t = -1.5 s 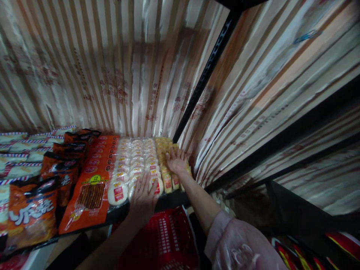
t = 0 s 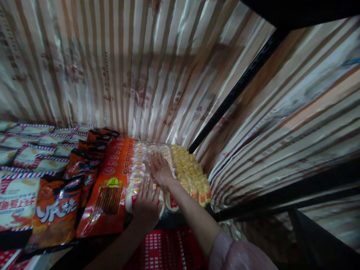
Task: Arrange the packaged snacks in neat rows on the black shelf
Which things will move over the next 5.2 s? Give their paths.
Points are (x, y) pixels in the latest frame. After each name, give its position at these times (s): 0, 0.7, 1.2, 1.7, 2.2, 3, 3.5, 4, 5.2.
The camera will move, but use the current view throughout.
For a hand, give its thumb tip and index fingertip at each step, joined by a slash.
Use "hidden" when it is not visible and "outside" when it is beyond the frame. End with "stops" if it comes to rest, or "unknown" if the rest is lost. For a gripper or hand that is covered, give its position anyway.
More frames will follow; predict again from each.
left hand: (161, 199)/(160, 187) (161, 200)/(159, 187) (169, 195)/(167, 179) (197, 189)/(191, 177) (193, 183)/(190, 174) (201, 185)/(196, 175) (201, 188)/(199, 180) (196, 182)/(190, 172) (201, 182)/(193, 171)
right hand: (150, 164)/(152, 155) (153, 169)/(154, 161) (184, 177)/(186, 167) (194, 180)/(194, 171) (193, 175)/(193, 168) (206, 189)/(210, 178) (199, 202)/(211, 191) (200, 201)/(209, 190) (201, 197)/(208, 188)

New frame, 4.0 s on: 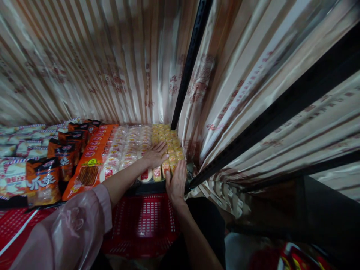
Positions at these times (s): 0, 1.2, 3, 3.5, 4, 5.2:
orange snack bag with black top: (43, 182) (43, 182) (43, 182) (43, 182) (43, 182) (44, 173)
left hand: (168, 155)/(167, 146) (174, 154)/(171, 146) (205, 192)/(210, 176) (136, 178)/(138, 164) (51, 187)/(64, 179) (16, 212)/(30, 199)

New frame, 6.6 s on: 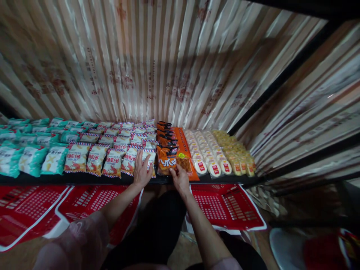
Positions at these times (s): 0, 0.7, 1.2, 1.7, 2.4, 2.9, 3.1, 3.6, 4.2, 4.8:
left hand: (150, 165)/(150, 156) (148, 164)/(149, 156) (152, 167)/(152, 157) (154, 169)/(155, 157) (147, 180)/(152, 169) (144, 177)/(151, 167) (145, 181)/(152, 170) (145, 181)/(151, 171) (146, 178)/(153, 170) (149, 174)/(154, 168)

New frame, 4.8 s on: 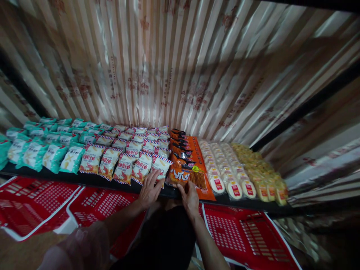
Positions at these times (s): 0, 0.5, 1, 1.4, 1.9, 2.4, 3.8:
left hand: (159, 185)/(165, 179) (159, 185)/(165, 179) (160, 186)/(166, 179) (159, 189)/(165, 181) (149, 201)/(156, 193) (140, 194)/(145, 183) (119, 180)/(115, 167)
right hand: (180, 184)/(184, 181) (179, 183)/(184, 179) (179, 184)/(186, 177) (178, 186)/(186, 178) (170, 194)/(170, 182) (159, 189)/(157, 178) (144, 193)/(142, 182)

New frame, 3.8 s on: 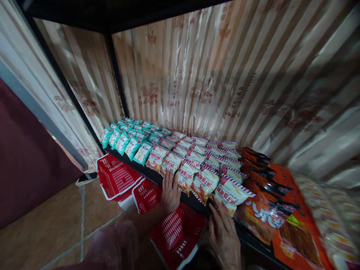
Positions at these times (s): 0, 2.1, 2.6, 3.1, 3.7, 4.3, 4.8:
left hand: (178, 189)/(178, 175) (126, 158)/(129, 149) (122, 152)/(127, 146) (118, 152)/(124, 148) (101, 168)/(107, 166) (99, 172)/(106, 171) unknown

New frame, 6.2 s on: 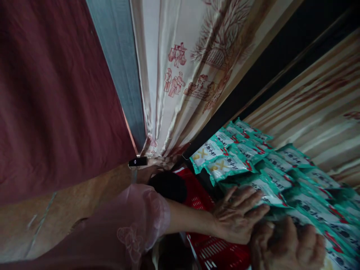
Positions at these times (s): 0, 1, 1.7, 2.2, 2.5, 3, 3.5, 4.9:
left hand: (262, 230)/(269, 203) (256, 222)/(264, 198) (246, 217)/(261, 205) (237, 185)/(243, 165) (226, 180)/(234, 163) (203, 183)/(215, 171) (206, 181)/(216, 169) (222, 180)/(234, 166)
right hand: (265, 222)/(293, 218) (270, 222)/(309, 223) (270, 213)/(302, 214) (281, 215)/(317, 216) (290, 227)/(317, 222) (250, 226)/(251, 207) (258, 181)/(252, 167) (249, 162)/(243, 156)

